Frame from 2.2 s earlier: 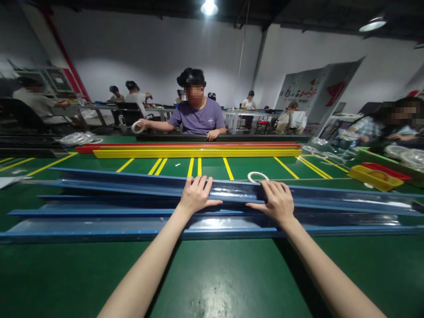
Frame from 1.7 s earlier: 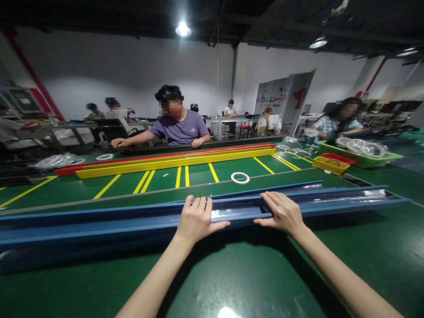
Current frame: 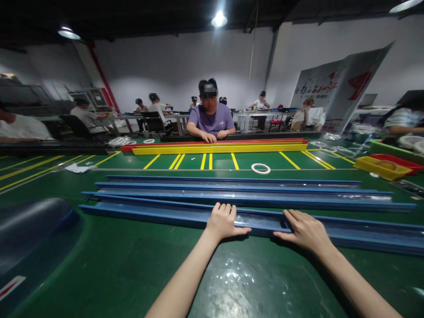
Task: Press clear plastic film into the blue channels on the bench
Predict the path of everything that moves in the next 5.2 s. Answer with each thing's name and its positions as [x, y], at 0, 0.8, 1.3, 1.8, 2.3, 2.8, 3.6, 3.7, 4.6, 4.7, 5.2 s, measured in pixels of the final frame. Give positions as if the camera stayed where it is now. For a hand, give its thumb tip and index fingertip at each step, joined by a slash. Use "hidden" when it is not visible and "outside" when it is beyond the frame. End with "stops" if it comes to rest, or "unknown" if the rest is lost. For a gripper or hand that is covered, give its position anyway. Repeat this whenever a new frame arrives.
long blue channel: [238, 222] [228, 213] [202, 216] [185, 212] [168, 209] [150, 207] [142, 219] [139, 218] [137, 219] [135, 219] [134, 224]
clear plastic film strip: hidden hidden hidden hidden hidden hidden [201, 259] [201, 259] [188, 254] [186, 255] [179, 258]
left hand: [252, 231]/[235, 209] [221, 217]/[212, 199] [173, 216]/[170, 203] [188, 206]/[188, 200] [223, 205]/[220, 206] [201, 203]/[203, 204] [237, 218]/[233, 215] [237, 220]/[235, 214] [269, 267]/[255, 250] [269, 268]/[255, 248] [256, 250]/[248, 243]
right hand: [276, 230]/[284, 212] [245, 219]/[255, 203] [266, 219]/[269, 211] [258, 212]/[262, 211] [234, 208]/[239, 208] [279, 211]/[280, 213] [266, 221]/[265, 223] [266, 221]/[265, 224] [266, 226]/[265, 215] [265, 226]/[264, 215] [267, 229]/[263, 216]

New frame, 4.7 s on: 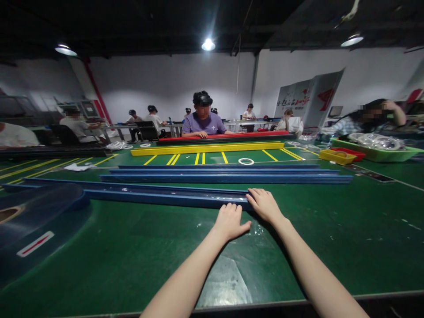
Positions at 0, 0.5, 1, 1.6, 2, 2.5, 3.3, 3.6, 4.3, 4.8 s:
clear plastic film strip: [185, 221] [180, 221] [174, 213] [175, 189] [179, 182] [182, 185] [179, 192] stops
left hand: [251, 223]/[241, 214] [240, 211]/[234, 208] [234, 201]/[228, 202] [221, 197]/[228, 188] [236, 204]/[237, 194] [237, 208]/[236, 196] [233, 203]/[230, 195] [232, 204]/[232, 194] [233, 207]/[234, 196] [230, 204]/[227, 194]
right hand: [247, 196]/[247, 191] [247, 194]/[245, 188] [239, 203]/[236, 203] [246, 195]/[243, 190] [245, 194]/[241, 186] [239, 196]/[237, 189] [236, 201]/[237, 193] [236, 201]/[236, 194] [236, 200]/[235, 195] [247, 193]/[251, 198]

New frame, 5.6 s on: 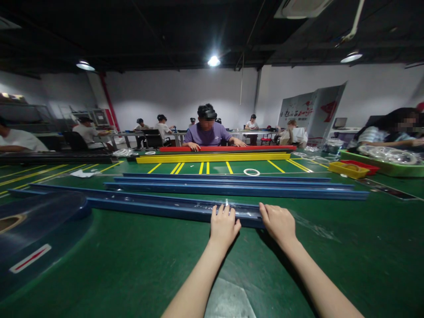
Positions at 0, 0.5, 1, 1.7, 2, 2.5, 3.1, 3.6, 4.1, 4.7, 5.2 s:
left hand: [238, 220]/[235, 212] [241, 222]/[240, 212] [242, 223]/[242, 210] [242, 223]/[244, 211] [241, 221]/[241, 212] [239, 221]/[240, 211] [239, 221]/[242, 213] [240, 222]/[242, 212] [237, 219]/[236, 210] [238, 218]/[236, 213] [238, 220]/[239, 212]
right hand: [260, 205]/[264, 214] [249, 211]/[249, 207] [250, 212]/[248, 208] [247, 213]/[245, 208] [259, 206]/[261, 213] [255, 207]/[255, 208] [254, 208]/[255, 210] [243, 218]/[242, 208] [253, 209]/[259, 214] [255, 208]/[259, 214] [248, 214]/[246, 208]

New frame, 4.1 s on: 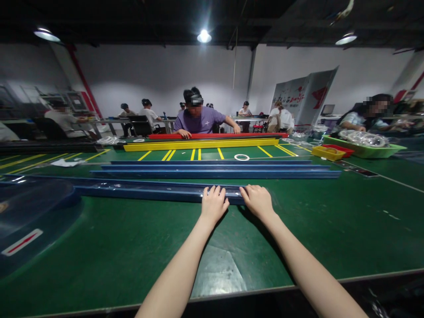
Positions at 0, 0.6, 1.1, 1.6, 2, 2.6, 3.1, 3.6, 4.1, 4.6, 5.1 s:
clear plastic film strip: [169, 187] [168, 187] [168, 187] [167, 188] [167, 186] [163, 188] stops
right hand: [241, 188]/[246, 193] [243, 187]/[246, 193] [236, 194]/[235, 188] [268, 192]/[263, 191] [255, 201]/[253, 194] [257, 198]/[253, 195] [255, 198]/[253, 197] [255, 200]/[252, 197] stops

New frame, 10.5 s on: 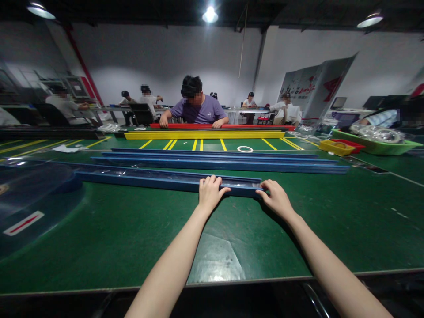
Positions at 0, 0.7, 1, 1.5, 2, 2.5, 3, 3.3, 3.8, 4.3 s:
long blue channel: [136, 178] [137, 178] [137, 178] [140, 178] [149, 179] stops
right hand: [258, 191]/[261, 192] [234, 176]/[237, 185] [236, 178]/[237, 185] [240, 177]/[242, 184] [261, 178]/[261, 185] [260, 177]/[260, 185] [260, 177]/[260, 184] [259, 177]/[260, 185] [244, 179]/[245, 186] [242, 176]/[244, 184]

